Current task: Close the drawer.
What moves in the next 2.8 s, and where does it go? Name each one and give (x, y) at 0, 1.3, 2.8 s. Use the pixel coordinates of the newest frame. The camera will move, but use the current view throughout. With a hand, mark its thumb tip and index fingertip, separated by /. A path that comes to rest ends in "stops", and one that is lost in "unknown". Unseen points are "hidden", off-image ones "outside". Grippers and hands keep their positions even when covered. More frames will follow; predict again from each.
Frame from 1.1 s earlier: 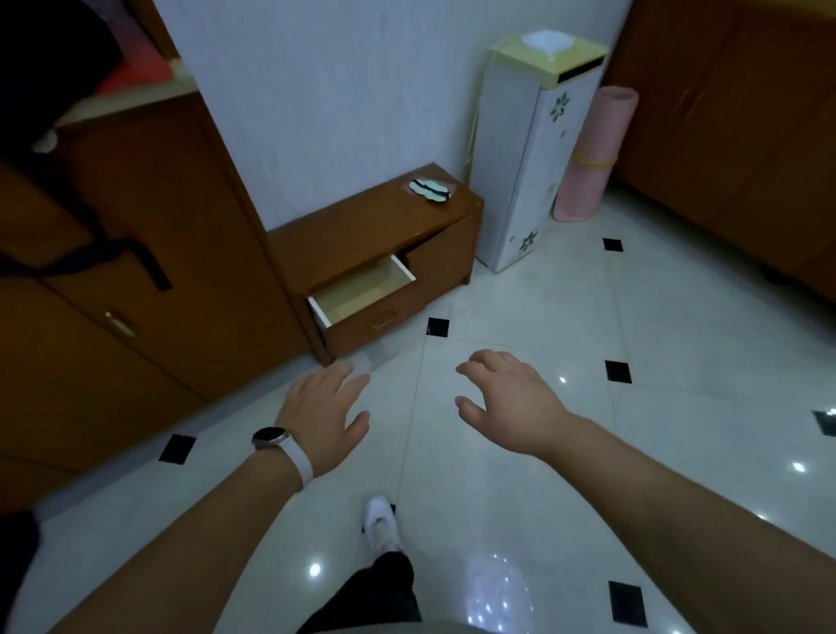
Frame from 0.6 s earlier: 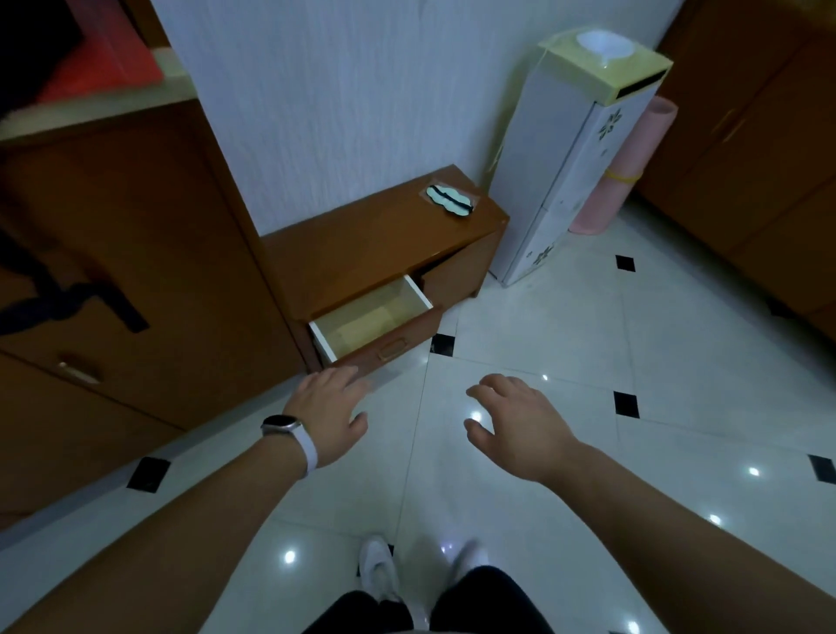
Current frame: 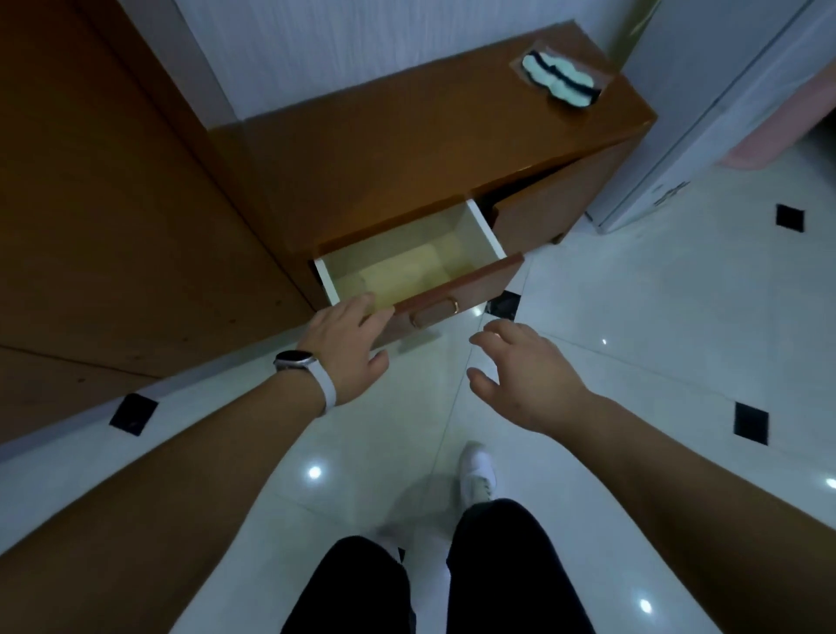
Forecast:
brown wooden drawer with white interior and metal handle: (434, 303) (424, 288) (410, 250)
left hand: (382, 353)/(385, 309) (386, 302)/(375, 244) (357, 261)/(345, 222)
right hand: (470, 367)/(473, 334) (413, 322)/(413, 303) (404, 305)/(405, 283)

